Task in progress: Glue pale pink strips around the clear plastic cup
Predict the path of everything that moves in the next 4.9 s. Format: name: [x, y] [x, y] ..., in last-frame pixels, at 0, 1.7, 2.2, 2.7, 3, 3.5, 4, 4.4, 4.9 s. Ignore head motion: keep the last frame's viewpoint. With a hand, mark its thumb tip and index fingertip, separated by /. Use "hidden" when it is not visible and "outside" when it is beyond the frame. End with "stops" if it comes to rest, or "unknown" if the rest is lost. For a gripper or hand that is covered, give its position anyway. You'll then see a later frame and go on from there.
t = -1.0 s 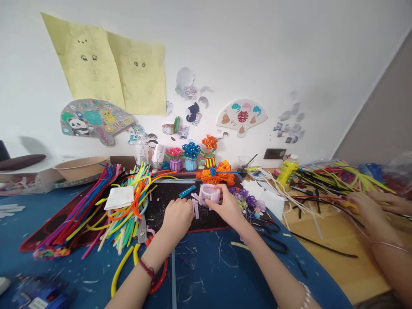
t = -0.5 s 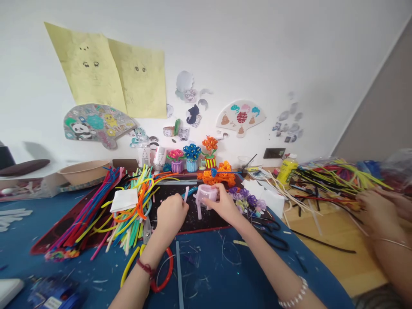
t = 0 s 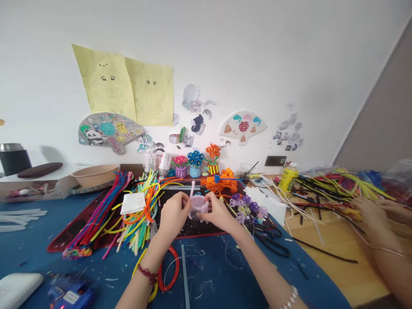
blue hot glue gun: [71, 292] [71, 292] [71, 292] [71, 292] [71, 292] outside [105, 278] [113, 256] [114, 264]
long translucent glue stick: [185, 275] [185, 275] outside [141, 307] outside outside outside [70, 307] outside
left hand: [188, 202]/[189, 205] outside [191, 284]/[184, 296] [139, 297]/[139, 305] outside outside outside [98, 299]/[98, 290] outside

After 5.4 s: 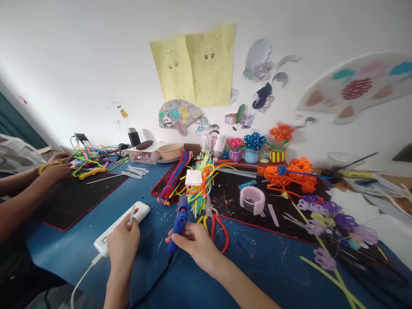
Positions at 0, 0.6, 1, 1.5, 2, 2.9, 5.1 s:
blue hot glue gun: [180, 221] [178, 223] [181, 218] [183, 215] [178, 218] [178, 216] [189, 213]
long translucent glue stick: [131, 221] [131, 230] [155, 229] [166, 231] [156, 233] [159, 226] [136, 232]
left hand: [134, 218]/[134, 212] [142, 218]/[139, 217] [162, 242]/[160, 221] [160, 247]/[165, 233] [131, 249]/[149, 231] [145, 243]/[158, 222] unknown
right hand: [170, 235]/[168, 236] [170, 238]/[167, 238] [170, 237]/[171, 233] [174, 238]/[176, 240] [179, 240]/[186, 245] [178, 237]/[185, 242] [178, 227]/[180, 233]

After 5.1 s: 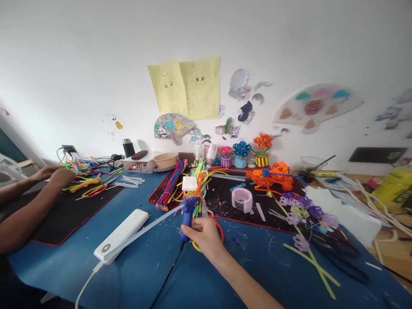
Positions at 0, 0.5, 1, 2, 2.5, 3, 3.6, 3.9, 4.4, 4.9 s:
blue hot glue gun: [189, 214] [183, 217] [179, 221] hidden hidden hidden [192, 197] [190, 199] [181, 199] [183, 202]
long translucent glue stick: [142, 233] [128, 251] [137, 248] hidden hidden hidden [161, 200] [162, 204] [157, 217] [156, 220]
pale pink strip: hidden hidden hidden hidden hidden [249, 202] [249, 202] [252, 200] [214, 201] [208, 209]
right hand: [181, 225]/[181, 232] [173, 236]/[174, 239] [175, 255]/[173, 248] [239, 200]/[242, 207] [242, 203]/[237, 200] [259, 203]/[257, 205] [246, 198]/[247, 197] [262, 196]/[262, 200] [224, 207]/[225, 211] [216, 218]/[217, 219]

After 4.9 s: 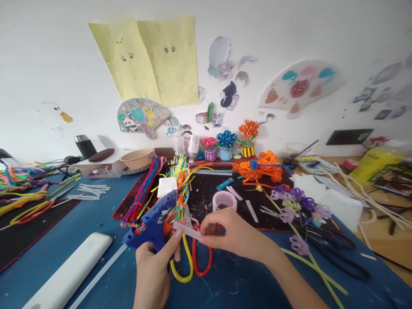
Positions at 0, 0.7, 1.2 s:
left hand: [183, 229]/[174, 257] [178, 225]/[173, 225] [179, 228]/[169, 215]
right hand: [201, 243]/[202, 243] [195, 243]/[196, 244] [198, 234]/[199, 238]

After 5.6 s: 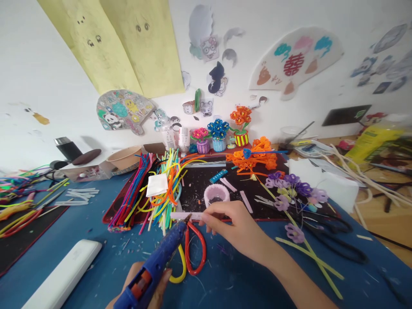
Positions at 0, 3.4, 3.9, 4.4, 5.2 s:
clear plastic cup with pale pink strips: [216, 197] [216, 197] [216, 197] [216, 197] [214, 213]
pale pink strip: [187, 216] [190, 213] [204, 205] [244, 212] [253, 228]
right hand: [201, 216]/[207, 235] [203, 214]/[207, 230] [221, 208]/[220, 222] [261, 218]/[259, 234] [267, 236]/[272, 258]

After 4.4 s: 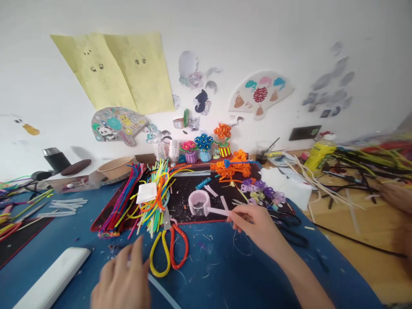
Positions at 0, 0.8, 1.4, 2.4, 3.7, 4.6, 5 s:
clear plastic cup with pale pink strips: [199, 203] [197, 214] [193, 217] [199, 219] [201, 227] [211, 210] [211, 212]
pale pink strip: [218, 211] [225, 223] [221, 232] [215, 230] [213, 233] [216, 211] [215, 214]
right hand: [230, 214]/[229, 228] [234, 228]/[238, 246] [230, 237]/[240, 257] [217, 231]/[223, 249] [227, 216]/[228, 230] [213, 196]/[212, 197] [214, 198]/[212, 200]

